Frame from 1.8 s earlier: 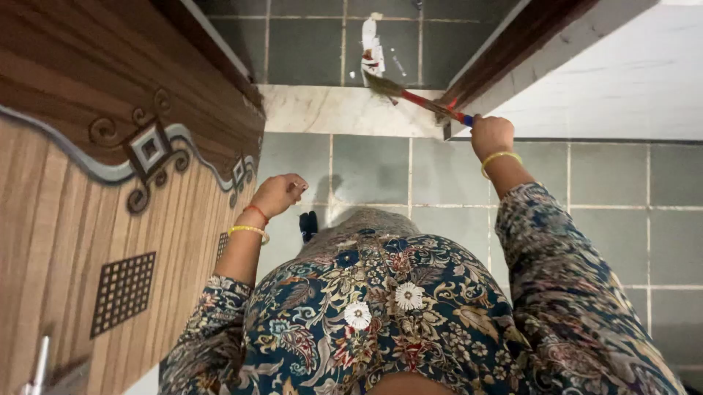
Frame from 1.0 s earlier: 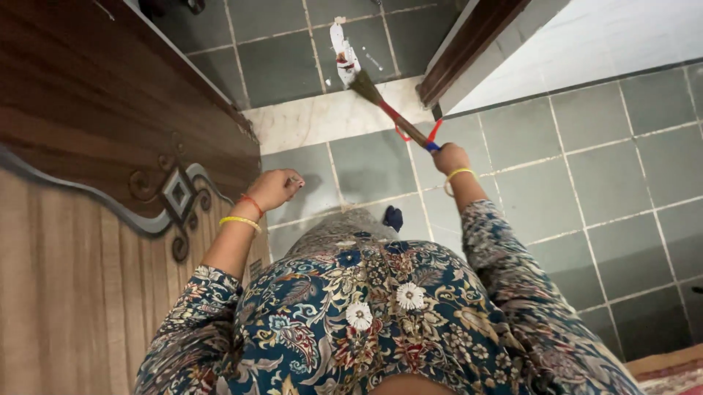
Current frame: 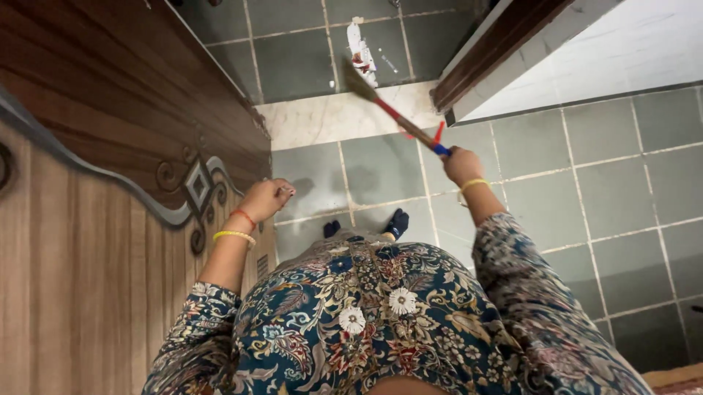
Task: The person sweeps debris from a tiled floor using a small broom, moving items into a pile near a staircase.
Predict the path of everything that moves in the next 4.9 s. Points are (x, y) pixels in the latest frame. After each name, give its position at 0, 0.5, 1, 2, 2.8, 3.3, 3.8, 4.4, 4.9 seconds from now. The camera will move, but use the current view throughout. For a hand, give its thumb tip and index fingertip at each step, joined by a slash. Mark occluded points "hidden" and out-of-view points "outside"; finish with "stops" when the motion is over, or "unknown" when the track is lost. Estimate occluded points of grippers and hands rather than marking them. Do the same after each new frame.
grass broom with red and blue handle: (395, 114) (412, 153) (344, 113) (373, 86) outside outside outside outside outside
left hand: (293, 192)/(292, 191) (308, 178)/(309, 178) (283, 177)/(285, 177) (319, 90)/(320, 91) outside outside outside outside outside
right hand: (442, 156)/(450, 157) (430, 173)/(436, 173) (404, 147)/(410, 140) (431, 66)/(432, 68) outside outside outside outside outside

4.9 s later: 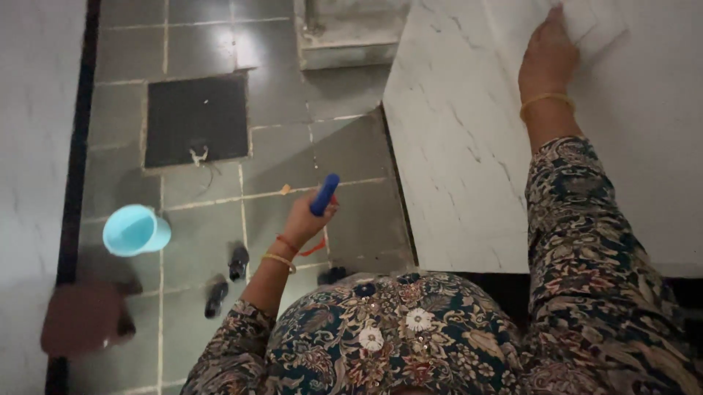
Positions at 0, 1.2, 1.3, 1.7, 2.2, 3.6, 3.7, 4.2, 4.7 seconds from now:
grass broom with red and blue handle: (308, 225) (428, 237) (431, 228) (423, 213) (462, 288) outside outside (325, 393) outside
left hand: (334, 207)/(331, 202) (471, 248)/(473, 237) (472, 245)/(475, 234) (474, 267)/(475, 260) (455, 340)/(465, 334) outside outside (309, 386)/(316, 386) (260, 367)/(266, 369)
right hand: (537, 41)/(551, 14) (494, 231)/(499, 228) (498, 225)/(502, 224) (489, 253)/(506, 254) (478, 353)/(493, 363) outside outside outside outside

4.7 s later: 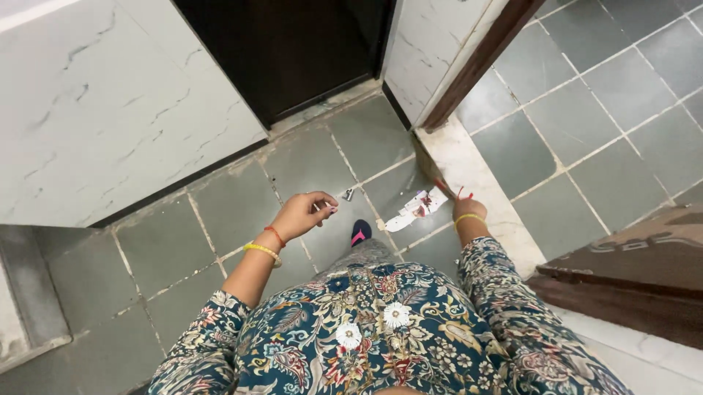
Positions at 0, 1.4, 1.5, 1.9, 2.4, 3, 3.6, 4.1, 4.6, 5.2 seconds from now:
grass broom with red and blue handle: (439, 183) (397, 257) (405, 250) (471, 262) (377, 239) (391, 237) (348, 228) (415, 288) (404, 281) (458, 366)
long white paper scrap: (415, 210) (362, 259) (366, 261) (372, 268) (357, 274) (334, 256) (242, 290) (269, 248) stops
small black and silver clip: (347, 194) (347, 194) (347, 194) (347, 194) (347, 194) (347, 194) (273, 192) stops
small red and white wrapper: (422, 207) (422, 207) (422, 207) (422, 207) (422, 207) (422, 207) (422, 207) (422, 207) (302, 242) (308, 263)
left hand: (333, 211)/(336, 207) (365, 325)/(366, 318) (369, 324)/(370, 317) (375, 325)/(377, 319) (347, 323)/(348, 318) (295, 326)/(296, 322) (284, 311)/(287, 307) (308, 311)/(311, 307) (347, 347)/(350, 340) outside
right hand: (457, 204)/(460, 203) (444, 306)/(438, 291) (459, 306)/(449, 288) (495, 306)/(495, 303) (424, 283)/(418, 270) (418, 263)/(420, 262) (413, 280)/(409, 260) (445, 329)/(446, 325) (469, 368)/(463, 343) outside

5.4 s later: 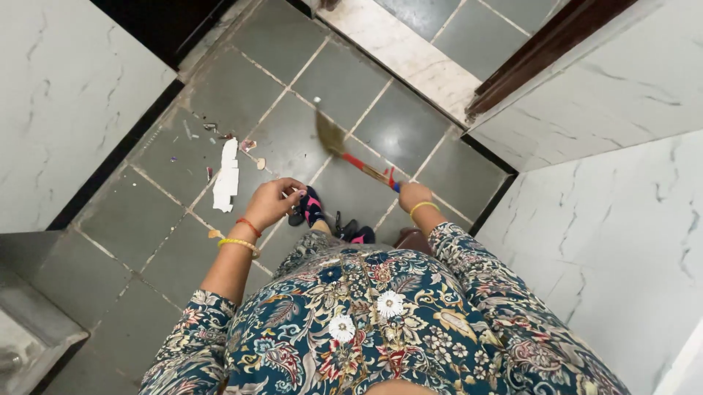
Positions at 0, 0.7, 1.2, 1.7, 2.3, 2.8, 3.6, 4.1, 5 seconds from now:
grass broom with red and blue handle: (357, 163) (405, 170) (434, 166) (408, 201) (344, 163) (455, 156) (395, 93) (317, 101) (271, 40)
tiny white crumpled bit: (316, 100) (202, 85) stops
left hand: (302, 195)/(304, 192) (325, 196)/(325, 193) (349, 190)/(350, 189) (320, 192)/(321, 192) (308, 183)/(309, 182) (301, 181)/(303, 181) (295, 152)/(296, 152) (294, 66)/(296, 68) (224, 40)/(218, 42)
right hand: (406, 191)/(400, 187) (438, 203)/(438, 201) (480, 229)/(483, 218) (444, 235)/(443, 234) (415, 200)/(411, 189) (480, 176)/(481, 179) (431, 127)/(432, 127) (382, 107)/(378, 105) (332, 18)/(331, 14)

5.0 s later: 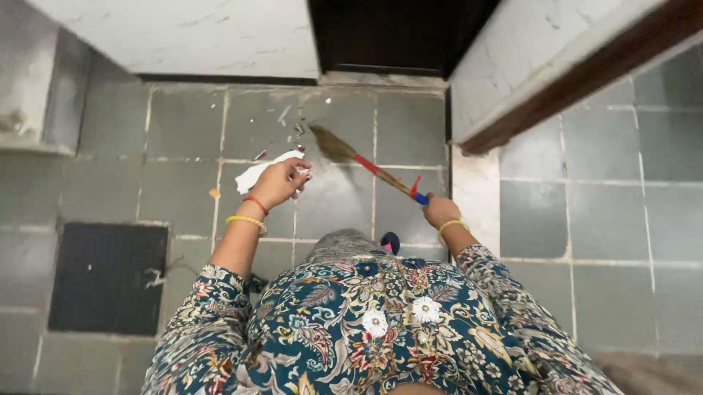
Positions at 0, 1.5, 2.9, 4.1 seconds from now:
grass broom with red and blue handle: (370, 167) (332, 206) (195, 180) (256, 121)
small orange scrap: (214, 193) (214, 193) (173, 135) (157, 125)
left hand: (309, 176)/(309, 167) (245, 354)/(240, 346) (131, 290)/(128, 284) (55, 164)/(63, 159)
right hand: (423, 206)/(429, 199) (383, 189)/(382, 186) (261, 172)/(267, 164) (313, 178)/(320, 169)

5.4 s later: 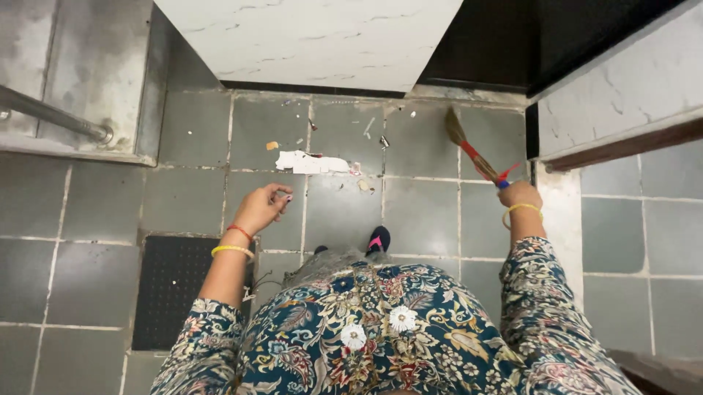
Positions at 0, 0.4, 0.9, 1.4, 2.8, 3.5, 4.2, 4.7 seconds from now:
grass broom with red and blue handle: (472, 153) (404, 146) (377, 138) (465, 134) (390, 179) (366, 174) (347, 149) (382, 126)
small black and silver clip: (384, 142) (384, 142) (384, 142) (384, 142) (383, 142) (374, 107) (366, 104) (366, 104)
left hand: (289, 200)/(290, 194) (300, 199)/(300, 193) (314, 190)/(313, 183) (323, 199)/(321, 194) (306, 201)/(307, 194) (259, 209)/(261, 202) (237, 227)/(239, 221) (257, 218)/(259, 213)
right hand: (500, 192)/(512, 192) (430, 170)/(431, 170) (451, 160)/(446, 156) (473, 148)/(485, 151) (409, 194)/(421, 197) (393, 205)/(400, 202) (383, 174)/(388, 171) (418, 156)/(419, 157)

